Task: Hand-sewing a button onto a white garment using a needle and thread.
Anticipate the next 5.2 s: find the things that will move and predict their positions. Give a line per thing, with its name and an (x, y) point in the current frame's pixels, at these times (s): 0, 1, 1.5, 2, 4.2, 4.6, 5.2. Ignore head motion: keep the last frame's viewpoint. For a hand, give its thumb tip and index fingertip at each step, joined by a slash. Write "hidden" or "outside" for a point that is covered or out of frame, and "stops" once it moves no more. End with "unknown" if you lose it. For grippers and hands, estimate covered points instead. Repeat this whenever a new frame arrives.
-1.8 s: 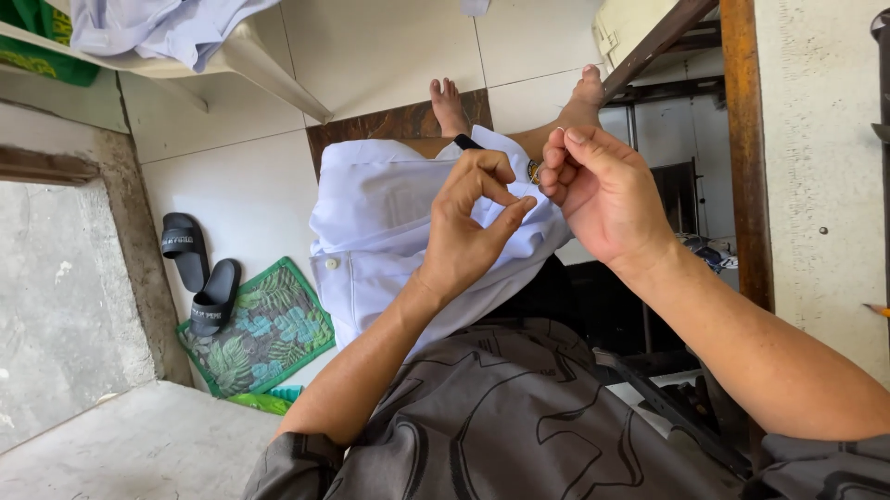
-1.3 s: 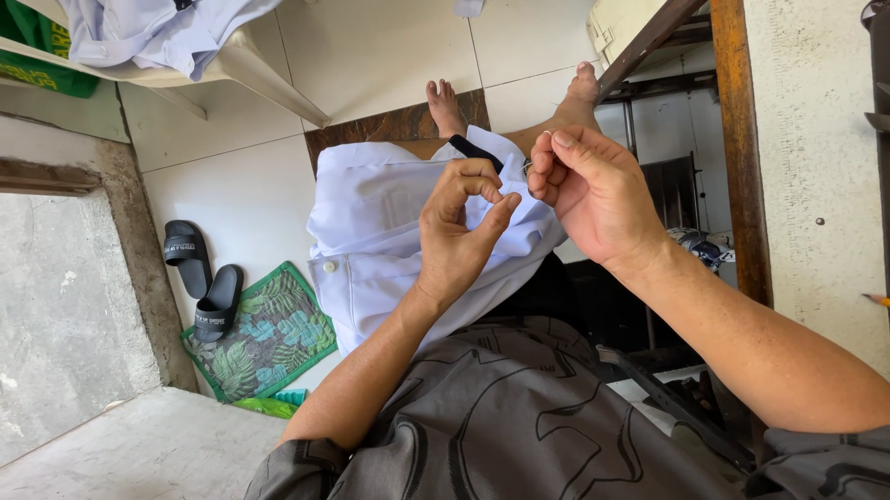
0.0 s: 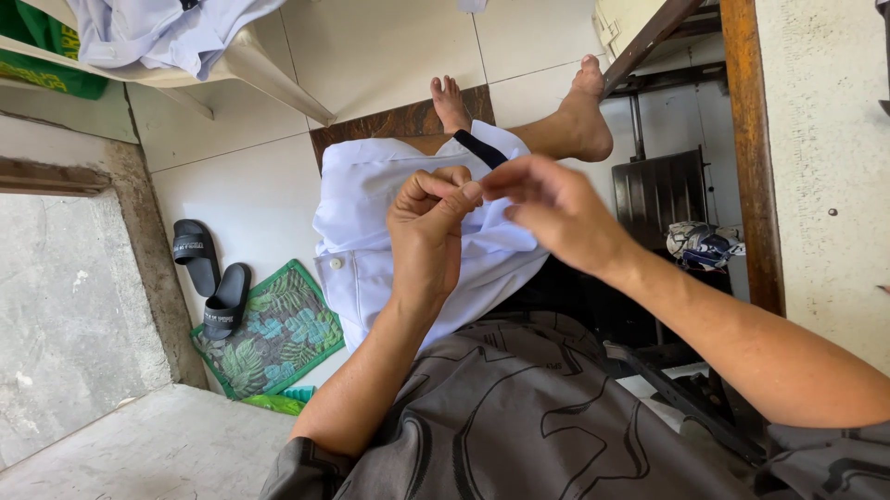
white shirt with black-lined collar: (382, 229) (382, 229) (382, 229) (382, 229) (434, 154) (432, 225) (421, 220)
needle with white thread: (476, 187) (457, 185) (531, 127) (511, 178) hidden hidden (546, 267)
left hand: (482, 185)/(459, 199) (362, 137)/(349, 158) (340, 221)/(313, 223) (321, 278)/(303, 274) outside outside (399, 330)/(435, 321)
right hand: (503, 211)/(486, 176) (523, 222)/(515, 240) unknown

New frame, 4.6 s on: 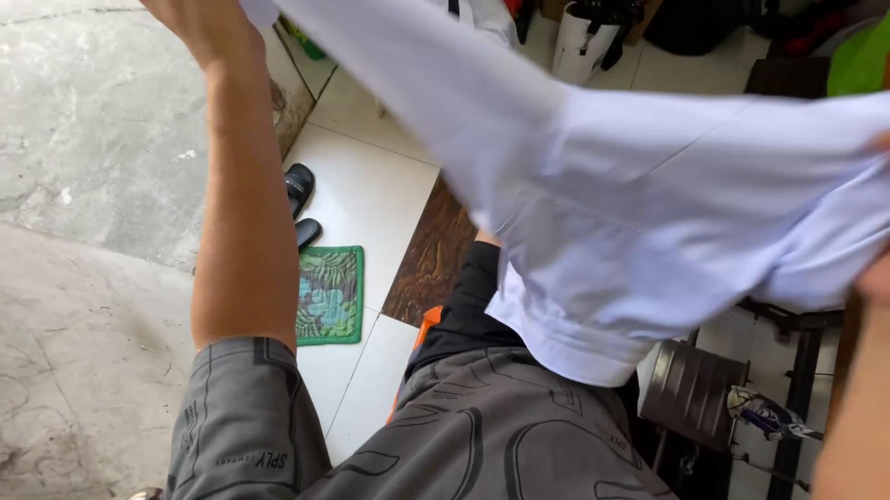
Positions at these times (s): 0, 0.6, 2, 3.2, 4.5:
white shirt with black-lined collar: (626, 194) (552, 224) (543, 225) (548, 229) (534, 240)
needle with white thread: hidden (667, 287) (585, 207) (544, 210) (586, 196)
left hand: (313, 42)/outside (524, 261)/(556, 273) (556, 178)/(554, 175) (542, 182)/(547, 179) (554, 211)/(557, 203)
right hand: outside/(855, 167) (666, 272)/(667, 270) (596, 199)/(590, 202) (551, 215)/(543, 211) (638, 164)/(636, 159)

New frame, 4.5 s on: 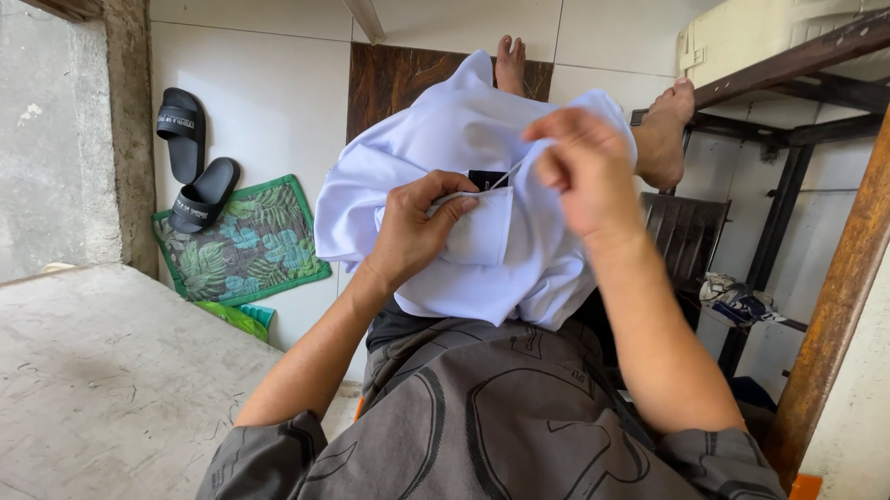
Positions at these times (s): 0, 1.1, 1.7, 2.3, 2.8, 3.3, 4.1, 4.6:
white shirt with black-lined collar: (473, 194) (465, 174) (475, 188) (472, 198) (483, 195) (493, 196) (550, 195) (729, 169)
needle with white thread: (508, 172) (477, 223) (469, 280) (459, 286) (461, 276) (563, 129) (834, 41) hidden
left hand: (471, 205)/(473, 194) (458, 241)/(467, 250) (437, 312)/(459, 312) (430, 322)/(452, 322) (453, 312)/(456, 311) (495, 145)/(496, 147) (494, 133)/(490, 131) (564, 171)/(580, 122)
right hand: (563, 119)/(561, 106) (491, 235)/(482, 235) (487, 296)/(474, 308) (482, 305)/(467, 321) (474, 314)/(463, 326) (561, 142)/(559, 121) outside (680, 215)/(666, 201)

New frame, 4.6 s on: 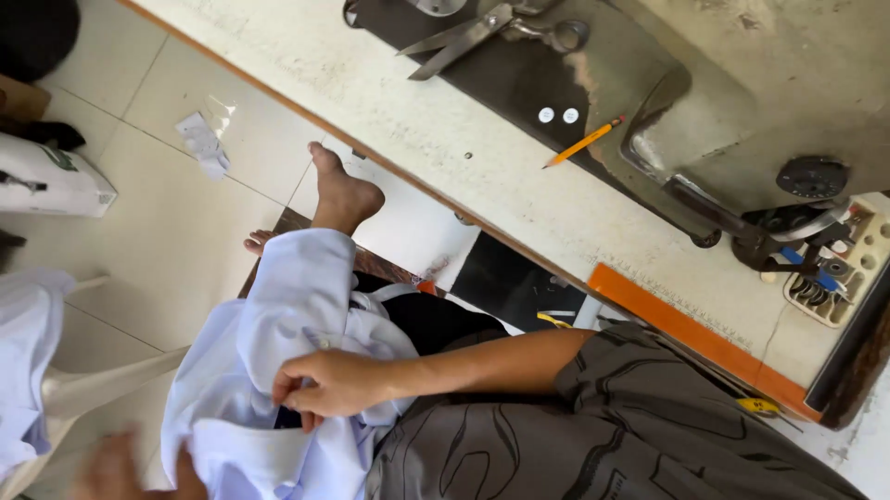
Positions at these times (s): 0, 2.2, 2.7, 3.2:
white shirt with black-lined collar: (285, 354) (466, 132) (466, 134) (437, 190)
right hand: (296, 407)/(282, 410) (440, 193)/(423, 190) (451, 201)/(437, 204) (414, 256)/(405, 257)

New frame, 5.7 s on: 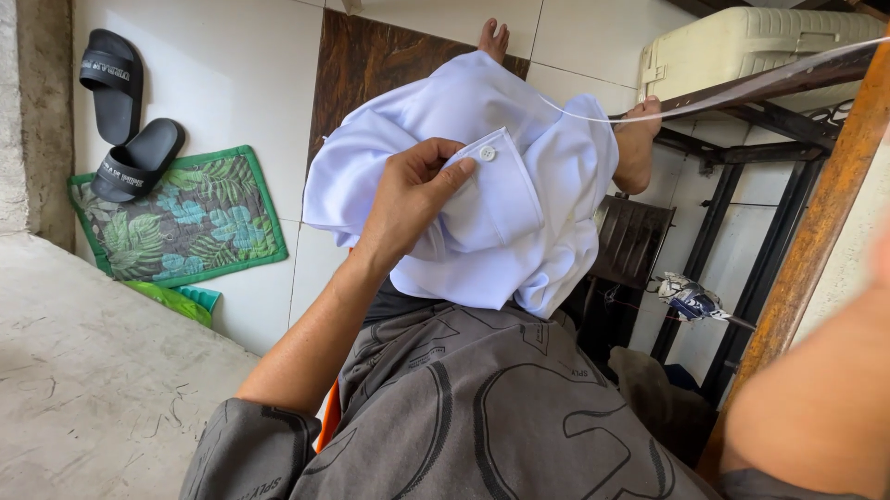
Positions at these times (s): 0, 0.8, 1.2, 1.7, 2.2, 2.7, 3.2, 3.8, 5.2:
white shirt with black-lined collar: (466, 187) (475, 159) (479, 161) (476, 156) (479, 156) (473, 153) (468, 160) (482, 163) (491, 189)
needle with white thread: (695, 106) (483, 146) (487, 149) (489, 148) (505, 171) (518, 198) (531, 238) (533, 249) (452, 209)
small white button: (488, 153) (499, 166) (498, 169) (504, 169) hidden hidden hidden hidden hidden
left hand: (471, 167)/(472, 164) (484, 176)/(483, 162) (485, 181)/(486, 165) (487, 182)/(491, 162) (490, 182)/(497, 164) (482, 206)/(517, 200) (491, 266)/(531, 250) (491, 249)/(530, 253) (424, 222)/(443, 220)
right hand: (856, 160)/(867, 78) (518, 189)/(508, 188) (521, 194)/(510, 190) (519, 191)/(510, 186) (519, 194)/(511, 189) (521, 212)/(514, 212) (527, 253)/(531, 243) (528, 222)/(526, 229) (469, 198)/(463, 203)

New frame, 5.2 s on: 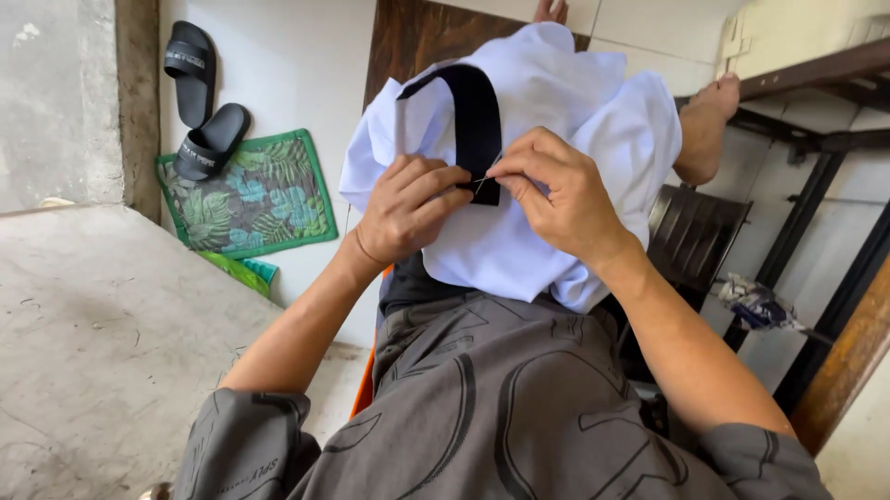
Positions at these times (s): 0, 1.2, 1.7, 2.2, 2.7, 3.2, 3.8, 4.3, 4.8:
needle with white thread: (481, 182) (478, 191) (517, 159) (523, 158) (533, 151) stops
left hand: (449, 194)/(471, 193) (455, 184)/(462, 179) (503, 206)/(511, 189) (509, 209)/(514, 199) (506, 214)/(508, 199) (508, 209)/(510, 193) stops
right hand: (500, 170)/(493, 175) (498, 171)/(487, 190) (518, 203)/(514, 204) (520, 208)/(520, 212) (520, 211)/(519, 212) (524, 207)/(518, 194) (516, 216)/(515, 215) (518, 217)/(516, 214) (515, 204)/(519, 186)

